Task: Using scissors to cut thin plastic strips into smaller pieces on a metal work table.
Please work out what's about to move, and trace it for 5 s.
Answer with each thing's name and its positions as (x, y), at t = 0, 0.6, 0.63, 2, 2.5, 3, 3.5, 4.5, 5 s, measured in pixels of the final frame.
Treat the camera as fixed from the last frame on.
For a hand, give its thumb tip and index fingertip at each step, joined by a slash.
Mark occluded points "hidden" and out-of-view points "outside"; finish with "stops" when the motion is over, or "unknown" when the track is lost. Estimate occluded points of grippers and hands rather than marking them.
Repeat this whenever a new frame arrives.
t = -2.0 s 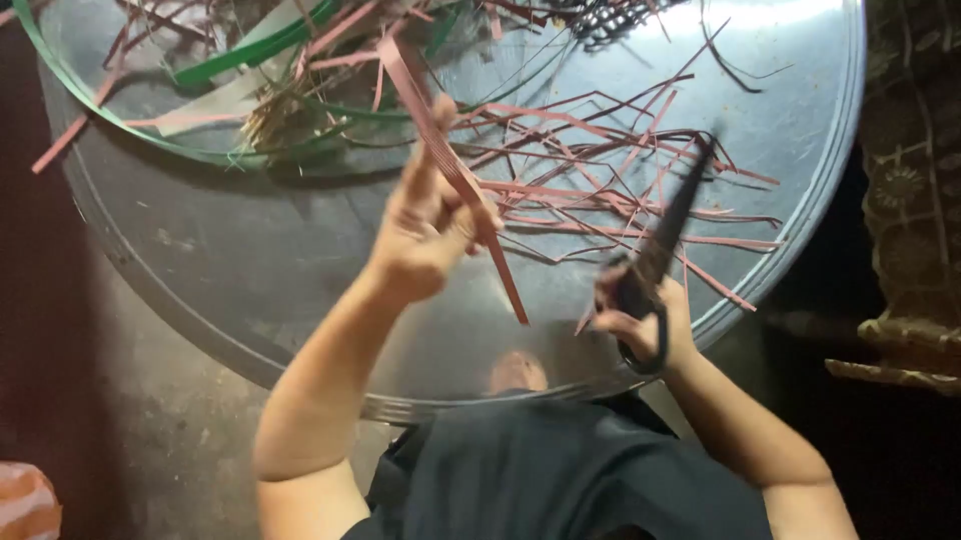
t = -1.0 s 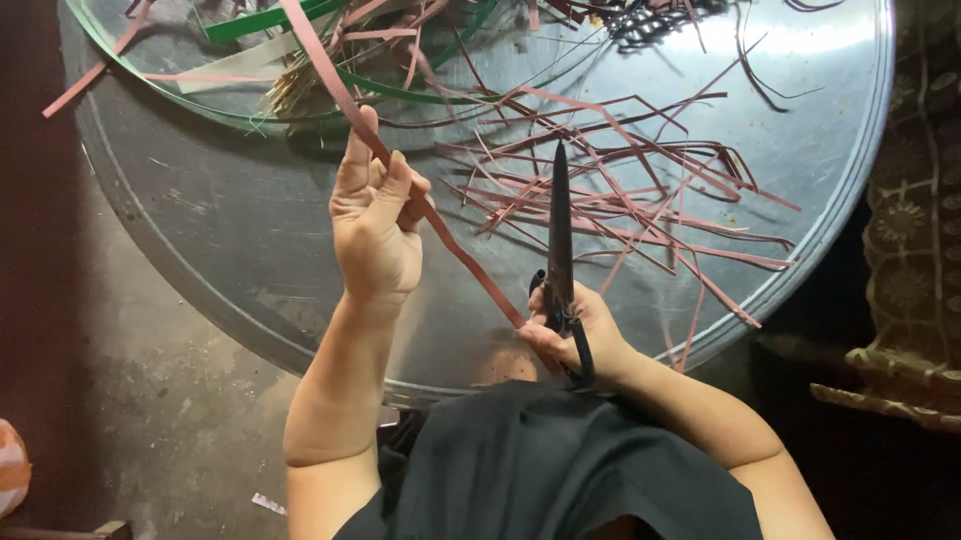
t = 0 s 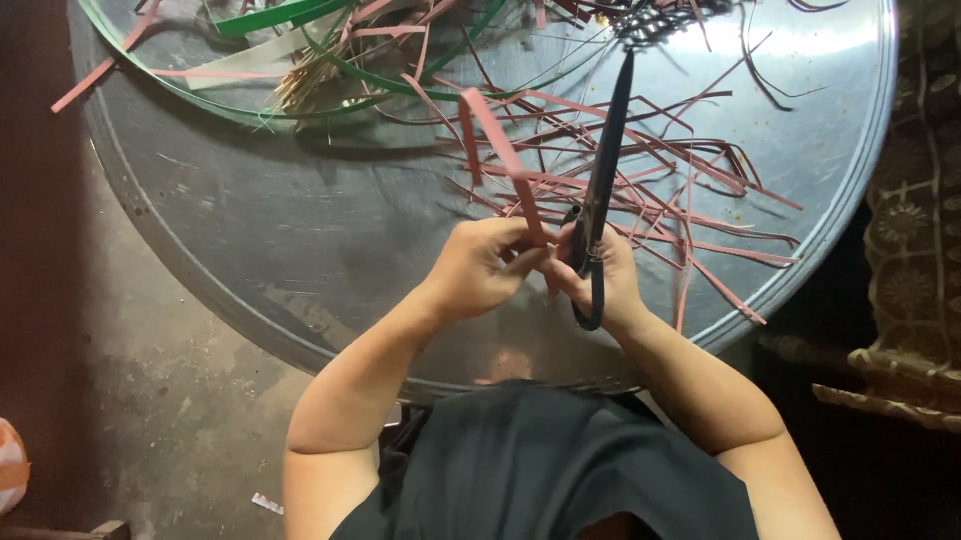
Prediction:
black scissors: (592, 222) (559, 342) (558, 344) (557, 347) (562, 343) stops
wide pink plastic strap: (499, 141) (352, 120) (354, 121) (362, 125) (369, 116) (374, 113) (372, 112) (390, 141) (392, 139)
left hand: (548, 247)/(553, 240) (402, 174)/(389, 134) (406, 174)/(392, 134) (453, 216)/(441, 176) (464, 216)/(452, 175) (462, 210)/(451, 173) (462, 209)/(452, 174) (461, 207)/(444, 170) (463, 208)/(445, 168)
right hand: (543, 263)/(552, 242) (596, 427)/(544, 350) (597, 427)/(543, 350) (597, 422)/(543, 359) (591, 412)/(553, 357) (586, 408)/(559, 358) (584, 396)/(566, 355) (605, 415)/(553, 356) (588, 399)/(564, 362)

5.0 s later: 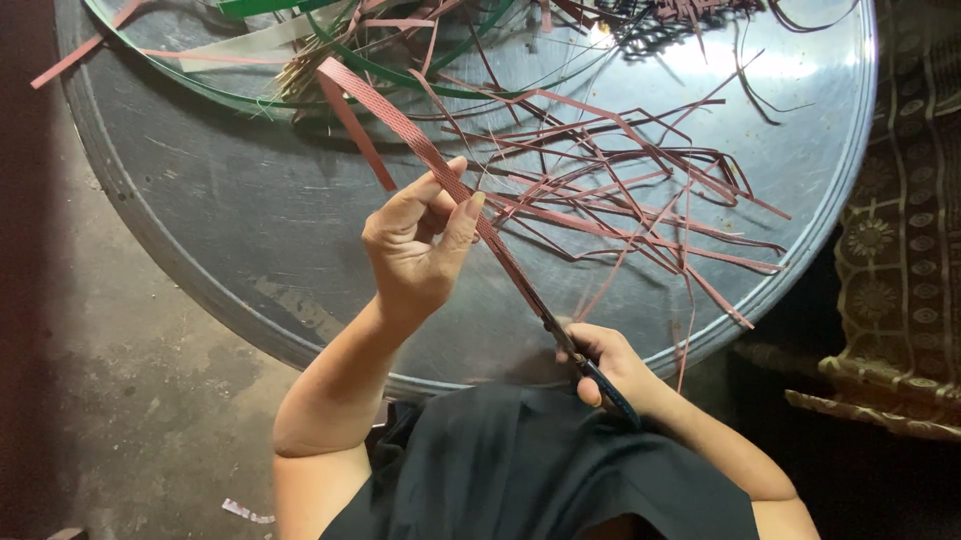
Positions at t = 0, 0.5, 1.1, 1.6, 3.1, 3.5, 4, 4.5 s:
wide pink plastic strap: (408, 132) (420, 149) (369, 157) (395, 159) (404, 163) (404, 164) (435, 170) (451, 179)
left hand: (476, 205)/(461, 163) (473, 203)/(445, 151) (402, 182)/(363, 131) (443, 197)/(410, 147) (447, 197)/(416, 142) (434, 187)/(404, 136) (470, 203)/(445, 150) (489, 222)/(490, 212)
right hand: (592, 399)/(564, 362) (585, 401)/(567, 363) (591, 412)/(559, 372) (606, 414)/(553, 365) (606, 415)/(556, 370) (606, 421)/(553, 366) (617, 421)/(563, 365) (618, 404)/(552, 348)

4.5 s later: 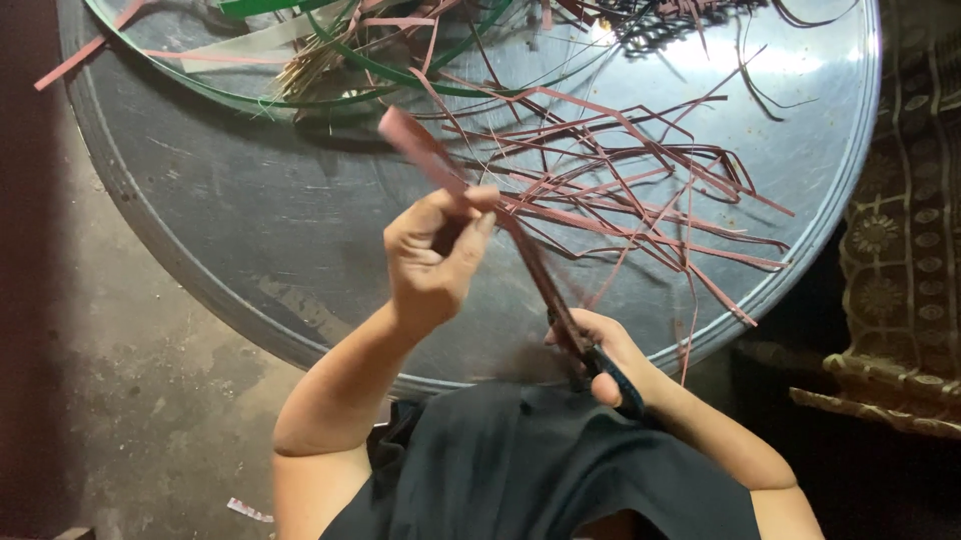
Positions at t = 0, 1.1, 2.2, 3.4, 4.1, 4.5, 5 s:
wide pink plastic strap: (451, 177) (439, 166) (444, 174) (483, 177) (491, 179) (490, 181) (472, 202)
left hand: (488, 221)/(489, 210) (467, 186)/(456, 157) (471, 198)/(463, 165) (497, 212)/(490, 161) (495, 208)/(496, 163) (498, 214)/(494, 163) (456, 199)/(464, 159)
right hand: (619, 402)/(553, 346) (611, 411)/(560, 375) (590, 397)/(566, 358) (606, 400)/(555, 334) (594, 386)/(574, 343) (587, 383)/(574, 343) (590, 389)/(571, 351)

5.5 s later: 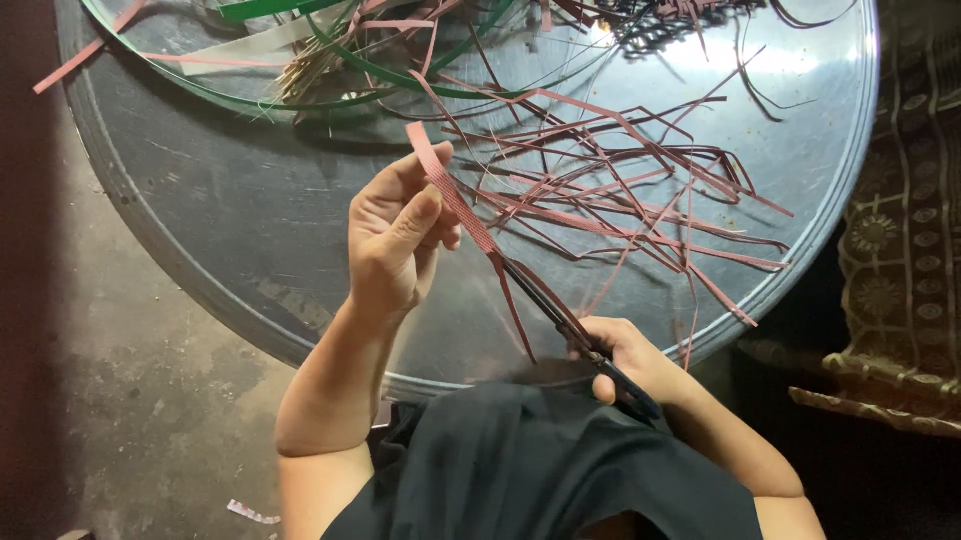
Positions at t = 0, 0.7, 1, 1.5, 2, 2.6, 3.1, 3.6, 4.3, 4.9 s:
wide pink plastic strap: (459, 207) (465, 217) (465, 206) (462, 215) (461, 209) (445, 201) (471, 202) (479, 204) (462, 218) (481, 230)
left hand: (436, 192)/(444, 152) (461, 199)/(445, 211) (477, 213)/(463, 229) (475, 221)/(463, 236) (474, 213)/(462, 229) (451, 206)/(440, 169) (487, 218)/(466, 178) (494, 217)/(472, 180) (442, 191)/(438, 178) (473, 209)/(448, 212)
right hand: (607, 393)/(568, 355) (608, 401)/(562, 350) (622, 415)/(550, 333) (619, 407)/(562, 340) (590, 391)/(567, 344) (589, 397)/(571, 350) (606, 401)/(567, 343) (599, 391)/(567, 346) (588, 396)/(571, 351) (604, 396)/(551, 337)

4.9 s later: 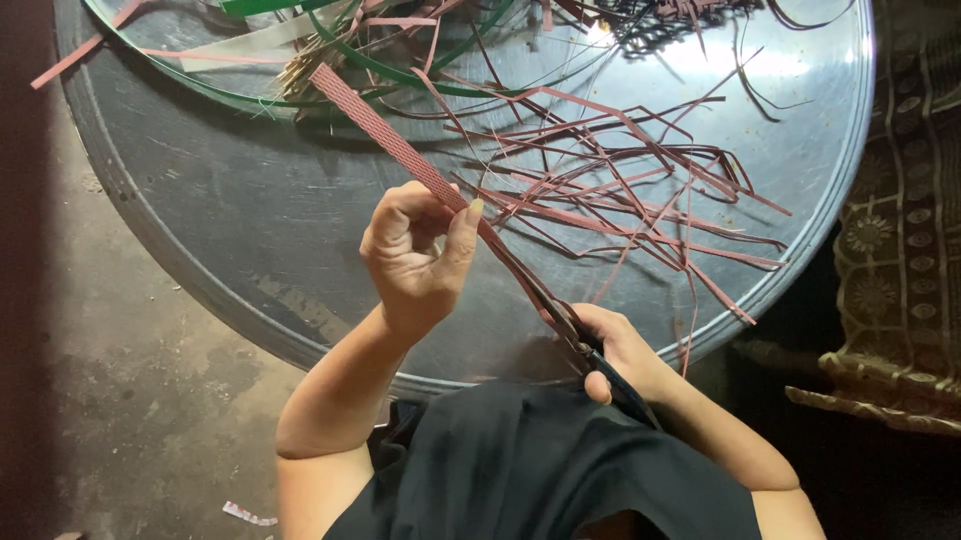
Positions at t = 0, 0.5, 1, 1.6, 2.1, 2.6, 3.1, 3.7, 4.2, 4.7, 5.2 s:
wide pink plastic strap: (483, 228) (485, 231) (487, 230) (493, 236) (491, 238) (494, 242) (508, 248) (501, 248) (485, 259) (498, 259) (502, 265)
left hand: (475, 207)/(450, 209) (470, 206)/(447, 215) (454, 191)/(453, 189) (468, 198)/(456, 208) (464, 198)/(452, 211) (468, 200)/(455, 210) (477, 204)/(463, 221) (470, 202)/(461, 219) (415, 178)/(413, 169) (443, 185)/(442, 179) (452, 188)/(448, 182)
right hand: (605, 393)/(551, 335) (589, 383)/(571, 352) (589, 391)/(576, 359) (602, 399)/(573, 346) (594, 391)/(570, 353) (587, 385)/(575, 354) (600, 393)/(566, 344) (579, 374)/(558, 338) (579, 388)/(566, 353) (595, 384)/(549, 340) (577, 383)/(564, 353)

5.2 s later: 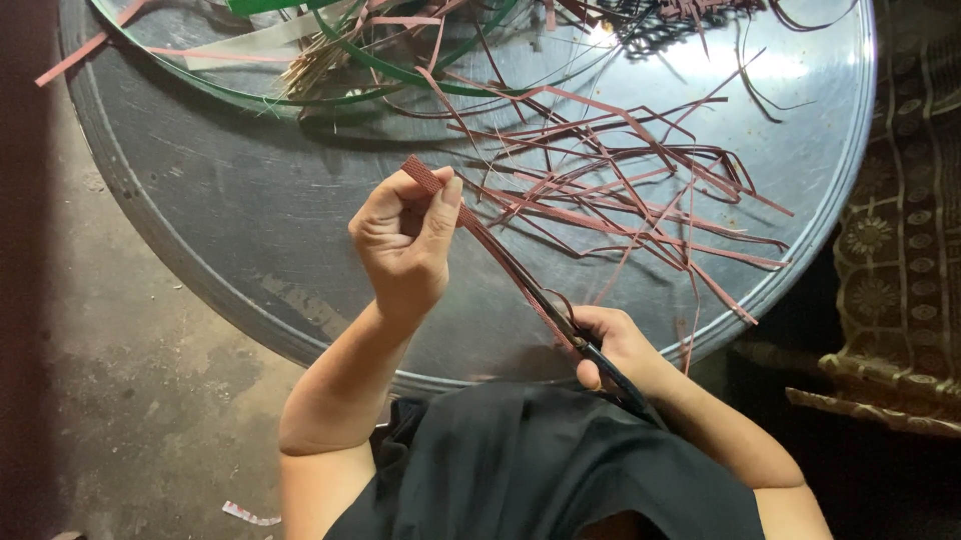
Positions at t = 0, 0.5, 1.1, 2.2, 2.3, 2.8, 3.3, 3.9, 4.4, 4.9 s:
black scissors: (575, 337) (584, 336) (581, 329) (580, 327) (580, 327) (573, 312) (575, 311) (568, 297) (570, 296) (567, 280)
wide pink plastic strap: (506, 262) (511, 261) (518, 263) (526, 270) (525, 270) (526, 268) (532, 270) (534, 269) (541, 272) (545, 277)
left hand: (457, 186)/(453, 180) (459, 185)/(453, 163) (463, 186)/(435, 145) (460, 190)/(454, 160) (461, 189)/(455, 160) (459, 186)/(454, 160) (462, 184)/(461, 162) (462, 188)/(463, 159) (465, 193)/(454, 156) (489, 183)/(487, 170)
right hand: (581, 381)/(566, 351) (586, 380)/(577, 351) (602, 381)/(578, 349) (591, 373)/(583, 348) (593, 375)/(584, 349) (590, 366)/(579, 332) (583, 359)/(580, 336) (586, 339)/(579, 320) (574, 343)/(575, 323) (581, 333)/(568, 303)

